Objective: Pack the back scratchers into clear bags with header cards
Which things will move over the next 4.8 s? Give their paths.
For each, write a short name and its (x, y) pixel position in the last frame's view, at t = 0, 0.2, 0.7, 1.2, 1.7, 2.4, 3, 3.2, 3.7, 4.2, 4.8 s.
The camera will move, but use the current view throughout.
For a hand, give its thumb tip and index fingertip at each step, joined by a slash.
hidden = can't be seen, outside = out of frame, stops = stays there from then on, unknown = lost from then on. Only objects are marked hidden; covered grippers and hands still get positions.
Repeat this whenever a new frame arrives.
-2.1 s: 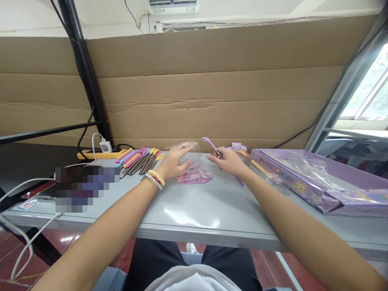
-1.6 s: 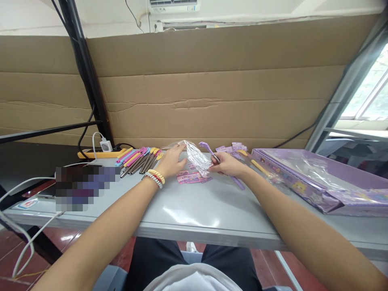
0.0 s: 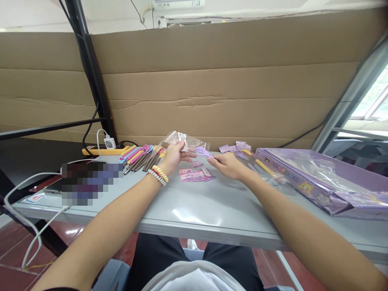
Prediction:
purple back scratcher: (217, 159) (217, 160) (216, 164) (207, 157) (209, 156) (207, 156) (210, 153) (210, 153) (210, 152) (209, 154) (206, 155)
clear plastic bag: (181, 143) (182, 145) (181, 146) (171, 140) (172, 142) (174, 143) (175, 140) (175, 140) (176, 140) (181, 144) (178, 140)
left hand: (187, 140)/(185, 145) (197, 146)/(193, 144) (200, 151)/(195, 149) (184, 143)/(184, 144) (185, 142)/(188, 146) (184, 138)/(198, 148) (177, 135)/(197, 140) (179, 134)/(196, 142) (183, 134)/(197, 143) (190, 140)/(201, 149) (196, 145)/(198, 150)

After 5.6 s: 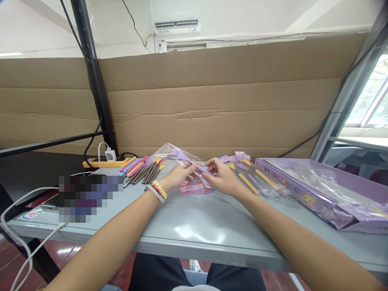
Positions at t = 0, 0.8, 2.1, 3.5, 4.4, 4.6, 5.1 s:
purple back scratcher: (193, 163) (188, 163) (186, 158) (173, 153) (184, 155) (185, 157) (187, 160)
clear plastic bag: (178, 155) (165, 150) (182, 154) (171, 152) (182, 152) stops
left hand: (201, 164)/(203, 170) (179, 148)/(180, 153) (202, 168)/(200, 173) (191, 156)/(188, 164) (200, 171)/(194, 178) (202, 173)/(198, 180) (211, 191)/(208, 184)
right hand: (203, 174)/(206, 169) (202, 179)/(201, 167) (202, 183)/(206, 175) (204, 177)/(204, 179) (200, 186)/(195, 192) (201, 184)/(198, 187) (202, 182)/(208, 182)

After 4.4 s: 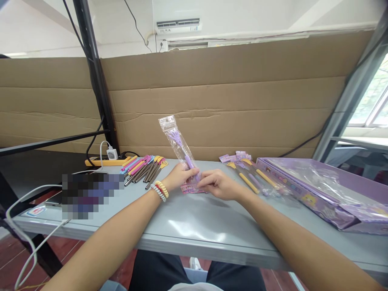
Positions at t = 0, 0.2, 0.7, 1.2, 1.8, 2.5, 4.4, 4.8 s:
purple back scratcher: (185, 154) (186, 156) (188, 159) (186, 158) (186, 157) (189, 161) (239, 174) (238, 175)
clear plastic bag: (182, 151) (183, 151) (184, 153) (181, 152) (184, 155) (187, 158) (237, 172) (236, 172)
left hand: (200, 170)/(195, 177) (202, 172)/(198, 179) (211, 190)/(208, 183) (207, 186)/(208, 180) (206, 175)/(198, 170) (202, 176)/(199, 170) (186, 172)/(185, 168) (188, 174)/(187, 171)
right hand: (201, 185)/(195, 191) (201, 183)/(198, 186) (203, 181)/(209, 181) (200, 178)/(208, 179) (203, 171)/(212, 178) (201, 183)/(212, 182) (234, 182)/(249, 182) (231, 171)/(237, 174)

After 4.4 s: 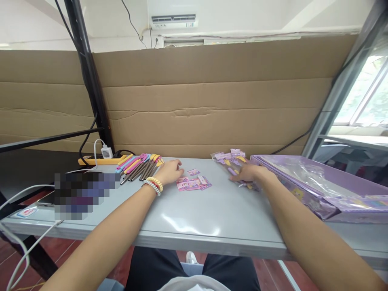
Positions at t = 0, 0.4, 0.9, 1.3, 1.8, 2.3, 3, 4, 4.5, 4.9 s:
purple back scratcher: (233, 171) (233, 172) (232, 171) (223, 176) (222, 175) (221, 173) (205, 149) (197, 153) (190, 156) (192, 161)
clear plastic bag: (231, 169) (230, 169) (230, 169) (221, 173) (221, 174) (219, 172) (206, 142) (204, 149) (195, 151) (196, 158)
pink and purple header card: hidden hidden hidden hidden hidden hidden hidden (201, 181) (215, 167) (217, 176)
left hand: (182, 170)/(181, 166) (184, 172)/(183, 169) (187, 175)/(185, 171) (188, 175)/(186, 171) (189, 174)/(187, 171) (190, 176)/(187, 172) (205, 183)/(204, 183) (195, 169)/(183, 171) (184, 160)/(173, 170) (184, 165)/(174, 172)
right hand: (229, 179)/(243, 179) (225, 169)/(231, 171) (225, 174)/(234, 174) (218, 176)/(229, 180) (239, 194)/(239, 191) (222, 186)/(229, 182) (195, 173)/(198, 172) (197, 181)/(210, 185) (212, 166)/(211, 158) (213, 174)/(215, 169)

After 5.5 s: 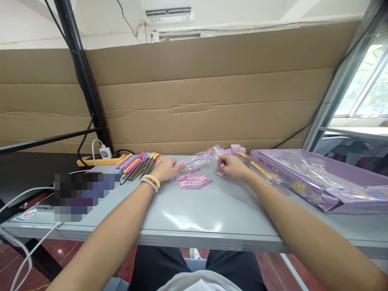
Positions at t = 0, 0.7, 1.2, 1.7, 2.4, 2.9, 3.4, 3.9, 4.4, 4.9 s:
pink and purple header card: (221, 170) (220, 162) (223, 154) (227, 156) (229, 154) (229, 153) (230, 153) (228, 154) (226, 157) (226, 158)
right hand: (219, 170)/(221, 168) (219, 167)/(226, 169) (223, 160)/(229, 163) (224, 158)/(230, 159) (227, 158)/(226, 156) (229, 160)/(231, 158) (231, 158)/(228, 155) (225, 153)/(227, 153) (226, 162)/(227, 156) unknown

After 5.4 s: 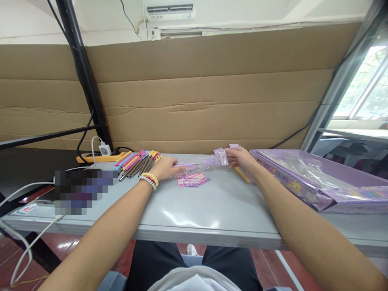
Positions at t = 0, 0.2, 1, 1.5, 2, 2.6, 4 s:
purple back scratcher: (195, 164) (195, 164) (195, 166) (196, 165) (196, 164) (195, 157) (203, 157)
clear plastic bag: (199, 163) (200, 164) (200, 165) (201, 164) (201, 163) (200, 155) (207, 152)
pink and purple header card: (223, 158) (223, 158) (223, 158) (224, 157) (224, 156) (224, 147) (222, 135)
left hand: (185, 167)/(174, 171) (186, 167)/(175, 171) (184, 170)/(175, 171) (184, 170)/(175, 172) (186, 170)/(174, 172) (186, 161)/(172, 168) (198, 155)/(197, 175)
right hand: (224, 151)/(224, 155) (223, 157)/(223, 157) (224, 159)/(227, 159) (224, 158)/(227, 159) (221, 154)/(225, 152) (222, 152)/(224, 153) (191, 173)/(197, 178)

